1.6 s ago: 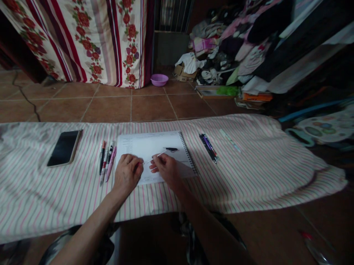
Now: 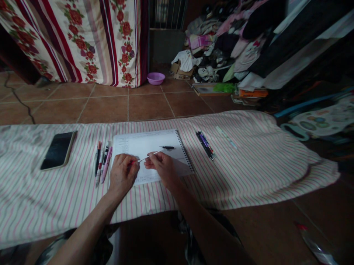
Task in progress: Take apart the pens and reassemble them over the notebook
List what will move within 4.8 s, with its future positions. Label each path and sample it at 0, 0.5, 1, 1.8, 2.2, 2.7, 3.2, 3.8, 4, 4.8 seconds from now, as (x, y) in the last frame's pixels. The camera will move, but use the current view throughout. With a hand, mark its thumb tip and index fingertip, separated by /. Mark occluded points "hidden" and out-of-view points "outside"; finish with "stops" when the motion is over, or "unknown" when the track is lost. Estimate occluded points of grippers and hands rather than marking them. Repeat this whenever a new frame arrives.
thin white ink refill: (149, 157) (149, 156) (148, 156) (148, 156) (146, 156) (142, 155) stops
left hand: (136, 162)/(137, 164) (136, 162)/(137, 163) (136, 162)/(137, 163) (137, 163)/(139, 162) (139, 164)/(140, 162) (135, 162)/(136, 162) (137, 162)/(139, 162) (138, 163)/(138, 156) (138, 162)/(139, 158) (138, 161)/(141, 159)
right hand: (148, 152)/(149, 156) (147, 153)/(148, 157) (148, 153)/(147, 156) (147, 153)/(146, 157) (141, 158)/(140, 160) (138, 161)/(138, 160) (148, 154)/(149, 150) (147, 155)/(143, 152) (147, 154)/(143, 152) (147, 156)/(142, 155)

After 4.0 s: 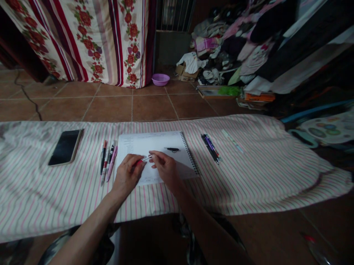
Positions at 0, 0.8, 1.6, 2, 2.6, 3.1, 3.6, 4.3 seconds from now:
tiny metal pen spring: hidden (166, 148) (166, 148) (166, 147) (166, 148) (164, 149) (164, 145) (160, 154)
right hand: (153, 155)/(148, 153) (153, 157)/(147, 156) (171, 149)/(171, 145) (167, 149)/(166, 147) (168, 150)/(166, 149) (165, 150)/(163, 151) (166, 146)/(164, 147) (164, 155)/(160, 155)

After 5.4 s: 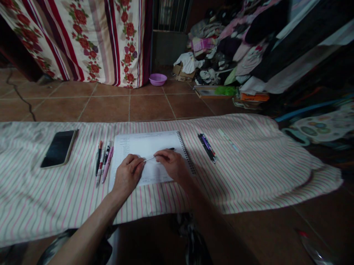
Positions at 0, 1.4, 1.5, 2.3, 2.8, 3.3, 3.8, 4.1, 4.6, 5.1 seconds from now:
right hand: (158, 158)/(153, 157) (153, 160)/(150, 159) (153, 160)/(149, 159) (150, 159)/(150, 155) (147, 159)/(146, 156) (147, 156)/(147, 154) (147, 156)/(146, 157) (147, 157)/(146, 157) (155, 154)/(155, 150) (174, 150)/(172, 146)

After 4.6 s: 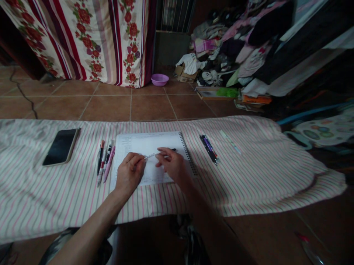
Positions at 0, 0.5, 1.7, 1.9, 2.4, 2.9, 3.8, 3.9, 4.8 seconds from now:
black pen grip section: (173, 150) (170, 151) (170, 147) (173, 143) (169, 147) (166, 148) (163, 150) (163, 149) (162, 146)
right hand: (157, 155)/(156, 150) (175, 150)/(174, 147) (173, 149)/(170, 147) (175, 146)/(173, 143) (170, 148)/(167, 146) (165, 149)/(165, 146) (160, 153)/(160, 149) (162, 152)/(161, 148) (161, 148)/(162, 144)

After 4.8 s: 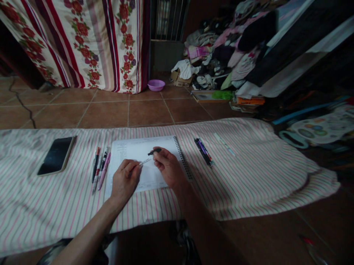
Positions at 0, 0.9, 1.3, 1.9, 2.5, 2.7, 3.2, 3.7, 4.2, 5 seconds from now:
black pen grip section: (154, 152) (154, 154) (154, 153) (152, 155) (149, 156) (148, 157) (146, 160) (145, 161) (145, 163) (149, 164)
right hand: (154, 154)/(155, 149) (153, 156)/(153, 149) (154, 154)/(154, 150) (151, 156)/(152, 152) (148, 158)/(150, 154) (147, 159)/(149, 155) (145, 162)/(147, 158) (145, 164)/(147, 160) (145, 164)/(147, 163) (147, 163)/(150, 166)

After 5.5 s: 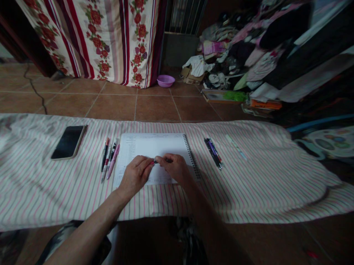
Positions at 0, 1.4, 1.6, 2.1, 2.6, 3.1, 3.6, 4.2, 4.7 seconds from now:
red pen barrel: (150, 162) (148, 159) (149, 159) (145, 159) (147, 160) (149, 162) (145, 160) (148, 162) (143, 160)
black pen grip section: (159, 161) (156, 156) (157, 158) (155, 154) (155, 158) (157, 160) (155, 157) (156, 160) (154, 155)
left hand: (153, 166)/(155, 161) (149, 162)/(154, 157) (150, 163)/(155, 157) (148, 161)/(152, 156) (148, 162)/(153, 159) (151, 165)/(155, 161) (147, 162)/(152, 159) (150, 165)/(154, 161) (146, 161)/(150, 158)
right hand: (156, 158)/(162, 167) (158, 155)/(160, 158) (157, 154)/(161, 161) (156, 157)/(157, 150) (158, 160)/(156, 157) (157, 156)/(161, 167) (156, 159)/(154, 156) (156, 158)/(157, 162) (156, 158)/(157, 149)

